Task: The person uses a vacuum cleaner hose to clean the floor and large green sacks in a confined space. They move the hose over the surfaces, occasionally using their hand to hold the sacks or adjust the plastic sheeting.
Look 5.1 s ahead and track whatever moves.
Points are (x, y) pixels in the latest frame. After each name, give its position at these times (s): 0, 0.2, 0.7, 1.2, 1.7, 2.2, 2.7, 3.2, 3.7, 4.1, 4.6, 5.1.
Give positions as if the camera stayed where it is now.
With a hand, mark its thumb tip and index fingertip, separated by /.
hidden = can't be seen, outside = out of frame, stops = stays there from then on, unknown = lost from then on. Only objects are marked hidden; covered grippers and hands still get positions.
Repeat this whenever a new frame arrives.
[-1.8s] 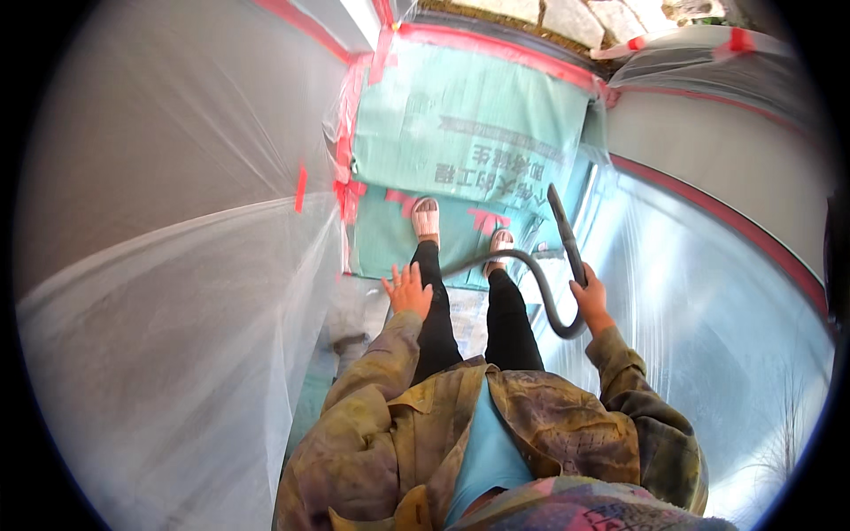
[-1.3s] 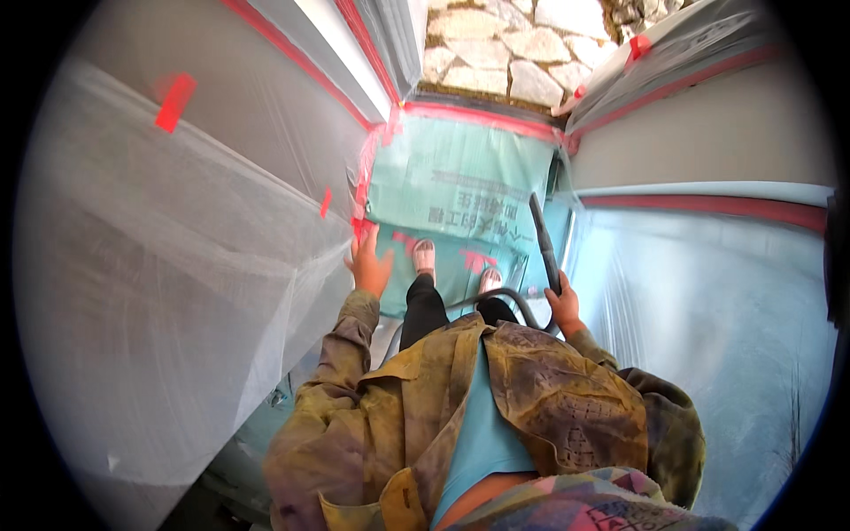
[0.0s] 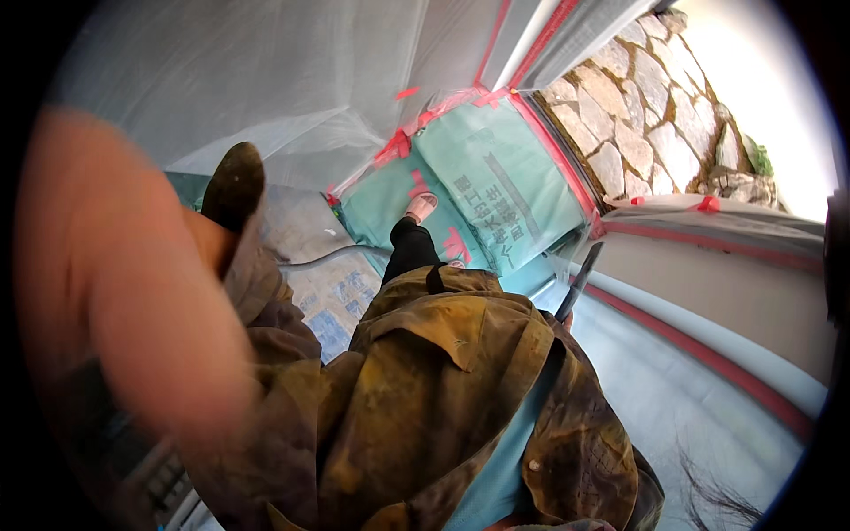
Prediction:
gray vacuum hose with black crevice nozzle: (572, 295) (579, 286) (598, 293) (586, 262) (531, 256) (352, 225) (271, 224) (235, 192) (262, 200) (281, 215) (269, 198) (281, 202)
right hand: (548, 311)/(565, 302) (555, 312)/(575, 304) (573, 307)/(593, 300) (568, 280)/(586, 266) (520, 278)/(537, 259) (368, 251)/(361, 224) (284, 239)/(277, 219) (243, 203)/(238, 186) (269, 209)/(266, 200) (289, 221)/(283, 212) (275, 206)/(271, 196) (287, 211)/(284, 201)

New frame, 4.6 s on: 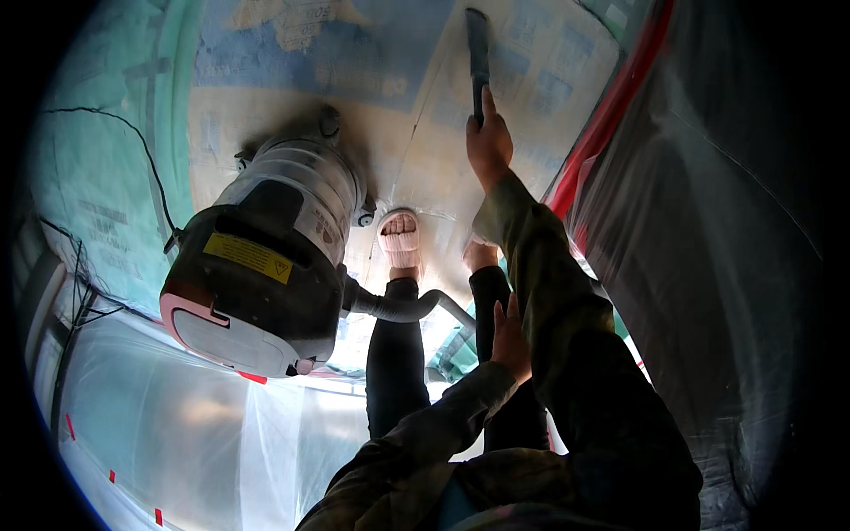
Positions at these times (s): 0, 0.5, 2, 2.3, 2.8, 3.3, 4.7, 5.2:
gray vacuum hose with black crevice nozzle: (479, 82) (491, 130) (489, 111) (473, 74) (447, 70) (457, 26) (616, 116) (569, 197)
left hand: (556, 335)/(547, 298) (551, 334)/(544, 295) (544, 337)/(543, 304) (549, 333)/(545, 299) (558, 325)/(553, 294) (552, 327)/(551, 298) (537, 346)/(540, 317) (537, 351)/(535, 326)
right hand: (472, 117)/(488, 86) (485, 170)/(500, 138) (487, 145)/(498, 113) (464, 119)/(476, 84) (446, 114)/(457, 77) (444, 70)/(456, 36) (604, 131)/(618, 119) (557, 225)/(573, 205)

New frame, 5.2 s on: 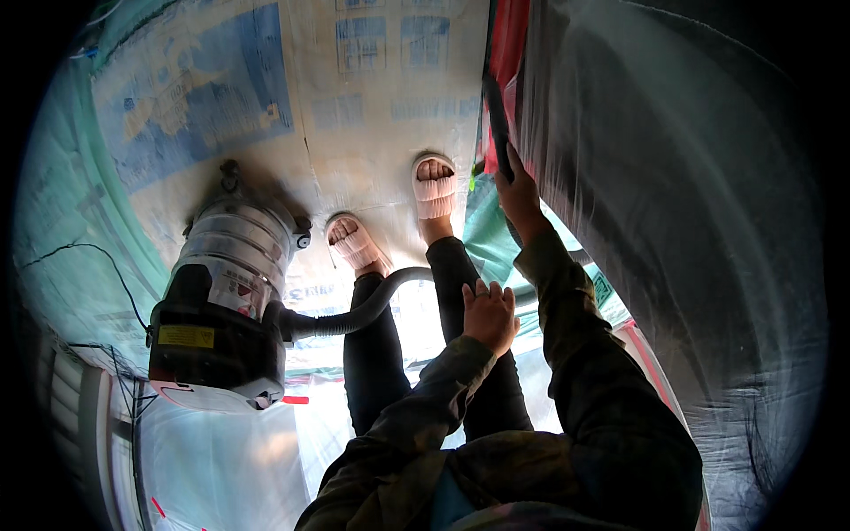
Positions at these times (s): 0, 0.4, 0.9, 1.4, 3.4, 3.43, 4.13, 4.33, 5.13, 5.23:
gray vacuum hose with black crevice nozzle: (501, 135) (515, 184) (506, 68) (513, 39) (500, 226) (498, 226) (549, 337) (586, 421) hidden hidden
left hand: (513, 318)/(504, 291) (514, 321)/(505, 295) (511, 312)/(502, 280) (512, 313)/(503, 279) (492, 304)/(480, 275) (495, 304)/(483, 274) (381, 437)/(366, 414) (357, 468)/(341, 446) (295, 465)/(271, 432) (273, 484)/(244, 448)
right hand: (498, 171)/(510, 142) (512, 218)/(524, 181) (485, 86)/(505, 66) (496, 53)/(516, 39) (497, 250)/(506, 226) (496, 246)/(504, 223) (545, 370)/(553, 332) (572, 457)/(575, 415) unknown

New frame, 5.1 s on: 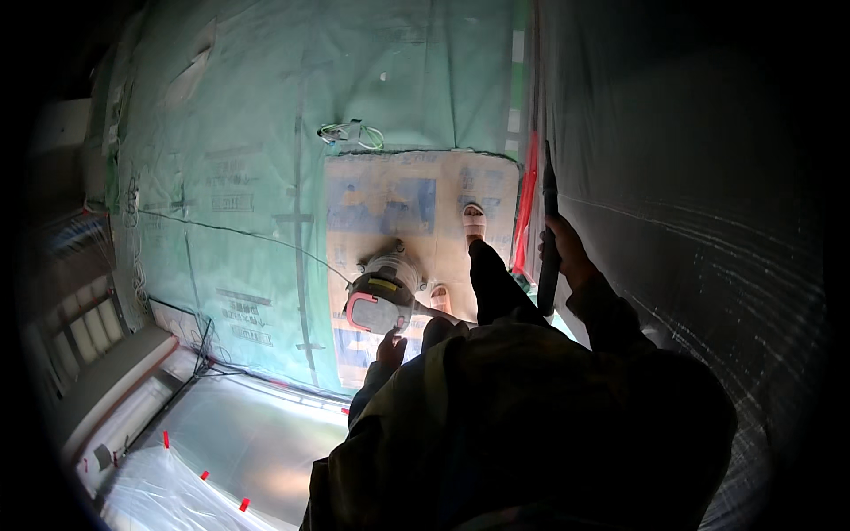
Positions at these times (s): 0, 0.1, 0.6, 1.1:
gray vacuum hose with black crevice nozzle: (550, 203) (550, 195) (556, 155) (466, 61)
left hand: (404, 340)/(397, 330) (406, 322)/(399, 311) (376, 295)/(358, 276) (323, 209)/(315, 198)
right hand: (549, 215)/(547, 223) (549, 209)/(546, 217) (555, 170)/(552, 175) (464, 74)/(468, 84)

